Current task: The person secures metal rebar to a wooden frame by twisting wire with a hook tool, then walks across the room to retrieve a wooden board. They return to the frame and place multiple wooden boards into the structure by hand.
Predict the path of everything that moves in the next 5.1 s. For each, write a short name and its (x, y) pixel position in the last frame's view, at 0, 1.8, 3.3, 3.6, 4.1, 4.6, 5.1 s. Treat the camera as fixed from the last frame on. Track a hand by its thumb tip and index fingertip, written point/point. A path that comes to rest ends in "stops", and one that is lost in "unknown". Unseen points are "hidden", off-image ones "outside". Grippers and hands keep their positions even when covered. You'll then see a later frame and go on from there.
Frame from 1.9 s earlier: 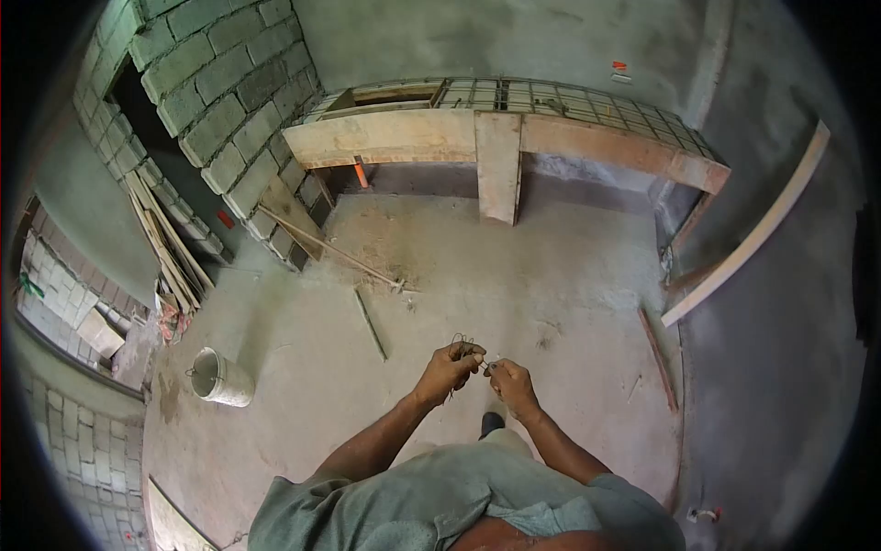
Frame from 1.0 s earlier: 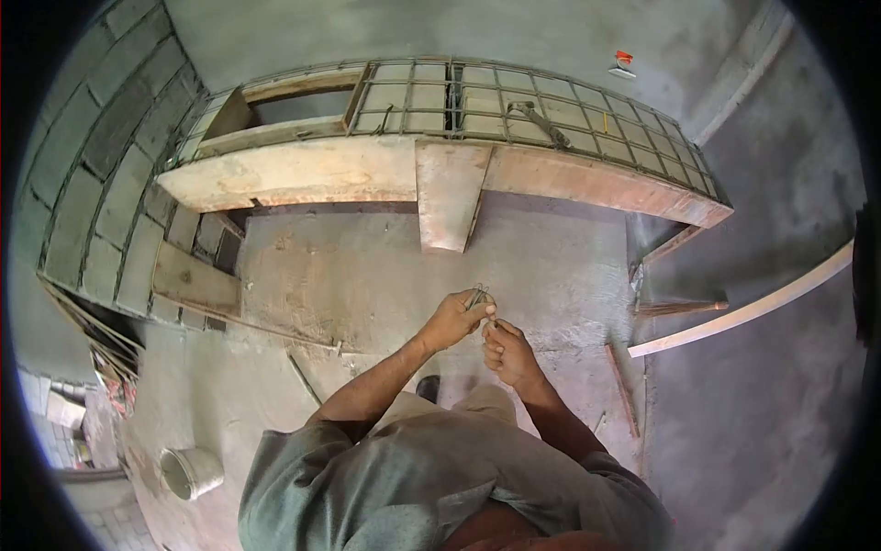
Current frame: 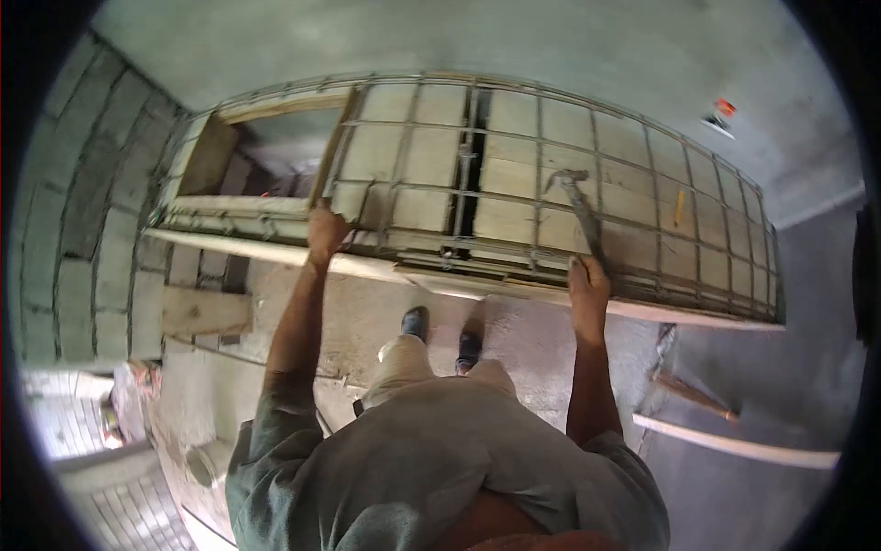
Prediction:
claw hammer: (584, 215) (691, 290) stops
metal rebar tying hook: (361, 212) (361, 212) (361, 212) (361, 212) (363, 191) (618, 131) (629, 143)
bundle of tie wires: (330, 211) (345, 201) stops
short piece of tie wire: hidden hidden (330, 137) (299, 167) (304, 150) (497, 129) (532, 102)
left hand: (343, 209)/(328, 202) (437, 149)/(441, 149) (329, 121)/(335, 124) (303, 168)/(308, 162) (306, 151)/(310, 150) (501, 128)/(501, 129) (531, 91)/(530, 92)
right hand: (575, 259)/(570, 262) (534, 184)/(537, 182) (386, 171)/(392, 185) (356, 207)/(374, 217) (361, 188)/(372, 195) (613, 122)/(606, 126) (634, 153)/(628, 146)

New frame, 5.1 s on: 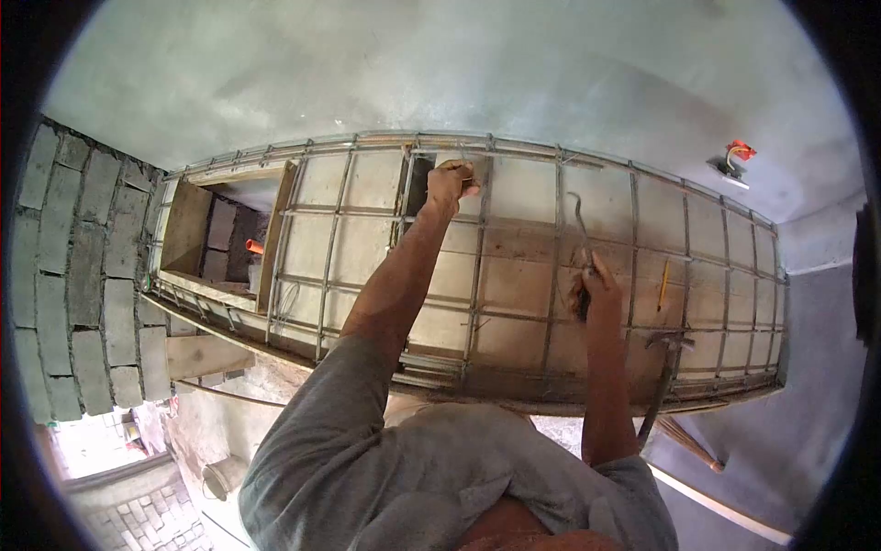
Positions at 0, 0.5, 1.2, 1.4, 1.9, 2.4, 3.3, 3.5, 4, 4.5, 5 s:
metal rebar tying hook: (585, 251) (552, 221) (516, 192) (516, 188) (515, 181) (528, 178) (489, 155) (494, 126) (533, 178) (517, 174) (500, 139)
short piece of tie wire: (472, 176) (488, 165) (489, 154) (489, 152) (494, 154) (496, 152) (471, 143) (473, 140) (477, 150) (470, 150) (450, 138)
left hand: (470, 162)/(469, 162) (482, 157)/(484, 159) (477, 140)/(482, 141) (475, 135)/(480, 136) (492, 146)/(500, 159) (496, 151)/(503, 153) (486, 140)/(491, 151) (482, 140)/(489, 151) (475, 166)/(482, 162) (480, 155)/(476, 157) (477, 150)/(464, 135)
right hand: (588, 269)/(585, 251) (555, 237)/(548, 229) (519, 192)/(514, 185) (520, 190)/(513, 184) (516, 183)/(511, 177) (535, 188)/(539, 182) (493, 157)/(496, 146) (504, 124)/(511, 117) (547, 180)/(554, 178) (528, 167)/(534, 194) (523, 153)/(525, 144)

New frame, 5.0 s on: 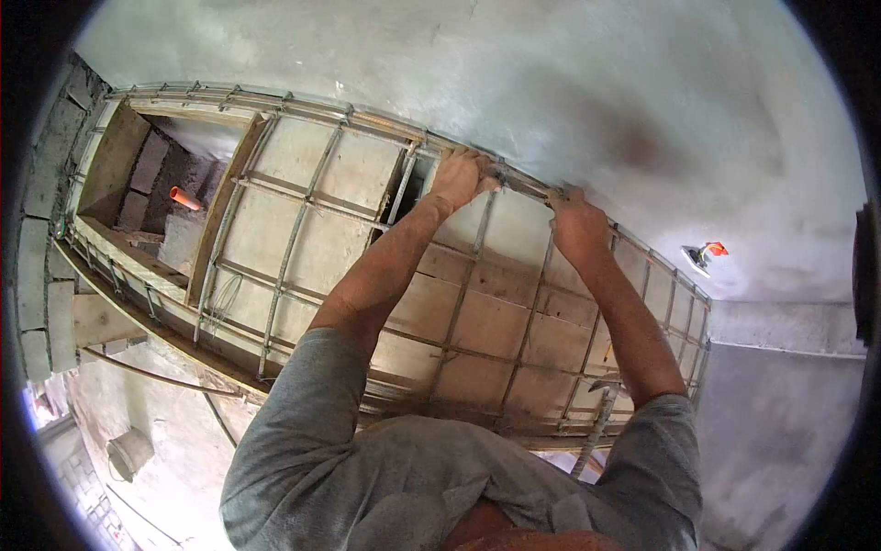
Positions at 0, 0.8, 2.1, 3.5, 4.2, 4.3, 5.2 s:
metal rebar tying hook: (542, 190) (537, 223) (496, 368) (292, 340) (438, 329) (439, 323) (435, 250)
short piece of tie wire: hidden hidden hidden (270, 322) (413, 340) (412, 333) (412, 216)
left hand: (499, 182)/(487, 158) (519, 187)/(492, 158) (220, 291)/(212, 275) (264, 316)/(278, 298) (403, 318)/(407, 322) (397, 311)/(400, 314) (414, 198)/(421, 207)
right hand: (556, 211)/(558, 200) (539, 235)/(542, 244) (466, 379)/(461, 382) (285, 352)/(276, 353) (418, 343)/(422, 343) (416, 339)/(420, 339) (429, 207)/(419, 217)

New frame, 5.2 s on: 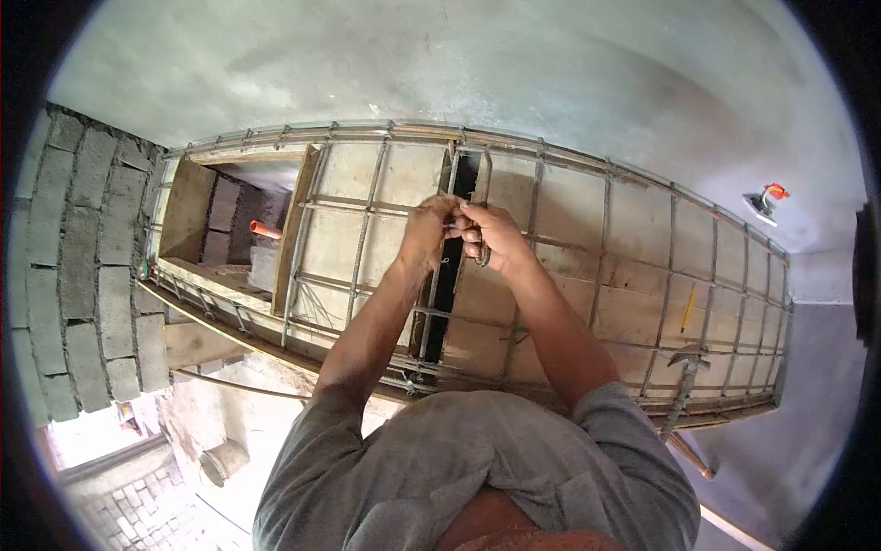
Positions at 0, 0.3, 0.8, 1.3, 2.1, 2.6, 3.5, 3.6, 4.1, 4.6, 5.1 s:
metal rebar tying hook: (480, 237) (508, 219) (514, 205) (489, 182) (471, 195) (475, 183) (471, 202) (485, 195) (454, 197) (465, 196) (478, 172)
short piece of tie wire: (453, 209) (435, 168) (450, 160) (453, 154) (451, 159) (458, 166) (457, 157) (460, 156) (453, 150) (452, 157) (448, 156)
left hand: (451, 193)/(461, 199) (432, 168)/(443, 174) (442, 150)/(449, 157) (443, 151)/(450, 162) (447, 161)/(454, 164) (455, 156)/(466, 159) (460, 152)/(466, 156) (460, 151)/(466, 153) (455, 147)/(466, 152) (454, 150)/(459, 153) (444, 152)/(450, 157)
right hand: (466, 198)/(460, 209) (498, 218)/(493, 223) (509, 204)/(503, 196) (489, 177)/(485, 161) (469, 204)/(471, 189) (477, 187)/(478, 167) (464, 189)/(465, 189) (483, 200)/(491, 187) (460, 200)/(447, 204) (469, 216)/(469, 185) (478, 174)/(494, 173)

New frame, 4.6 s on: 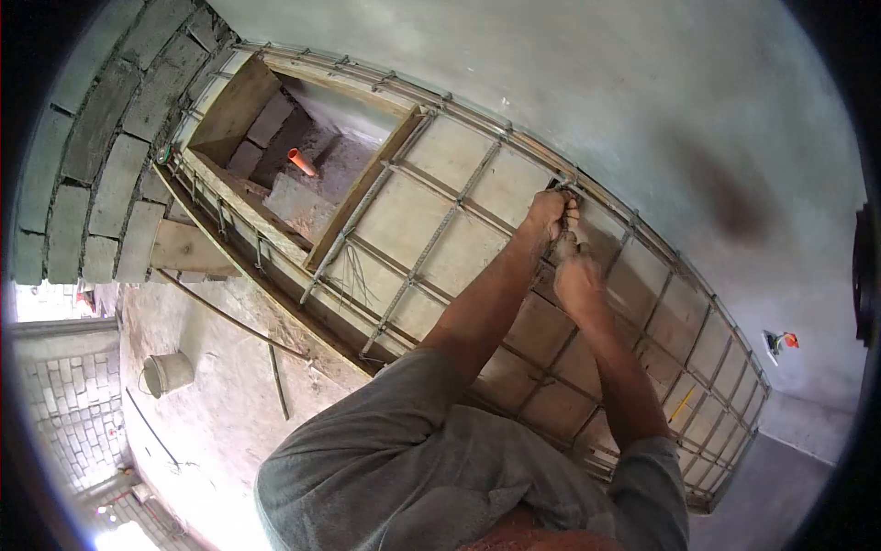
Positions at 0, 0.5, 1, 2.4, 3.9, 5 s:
metal rebar tying hook: (569, 240) (594, 226) (613, 222) (564, 261) (646, 303) (634, 402)
left hand: (570, 189)/(573, 194) (558, 185)/(563, 193) (563, 183)/(560, 193) (557, 181)/(557, 185) (568, 181)/(563, 186) (663, 371)/(651, 366)
right hand: (565, 260)/(575, 231) (597, 230)/(606, 234) (615, 222)/(629, 224) (558, 268)/(553, 260) (634, 309)/(635, 304) (623, 408)/(619, 406)

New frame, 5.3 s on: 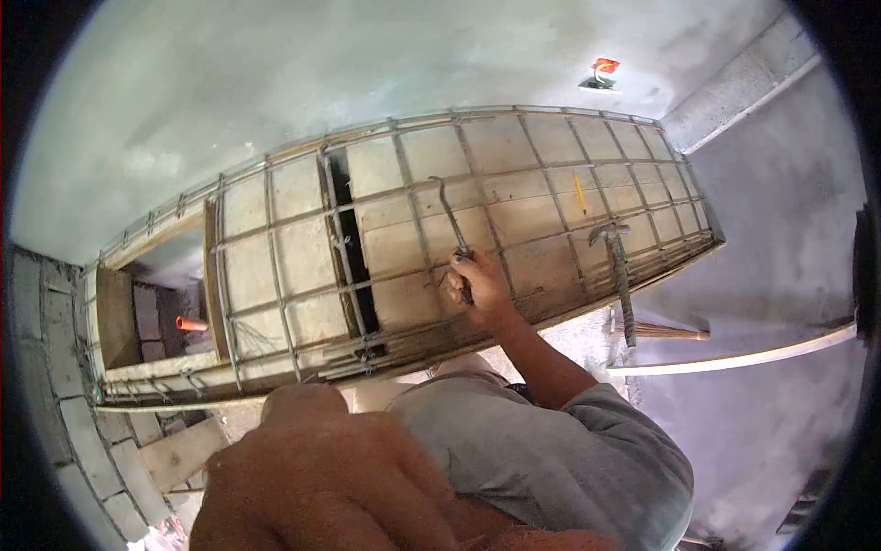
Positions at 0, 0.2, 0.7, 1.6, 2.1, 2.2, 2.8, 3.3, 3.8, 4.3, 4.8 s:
metal rebar tying hook: (458, 241) (447, 277) (334, 343) (274, 323) (243, 354) (255, 348) (233, 316) (232, 304) (210, 308) (204, 312) (210, 322)
short piece of tie wire: hidden hidden hidden hidden hidden hidden (226, 322) (212, 317) (195, 315) (196, 322) (198, 326)
right hand: (455, 256)/(453, 258) (442, 291)/(441, 293) (333, 354)/(336, 355) (269, 341)/(270, 340) (232, 365)/(239, 361) (239, 360)/(245, 356) (231, 339)/(233, 328) (229, 321)/(232, 313) (204, 320)/(208, 320) (196, 324)/(204, 332) (207, 335)/(210, 339)

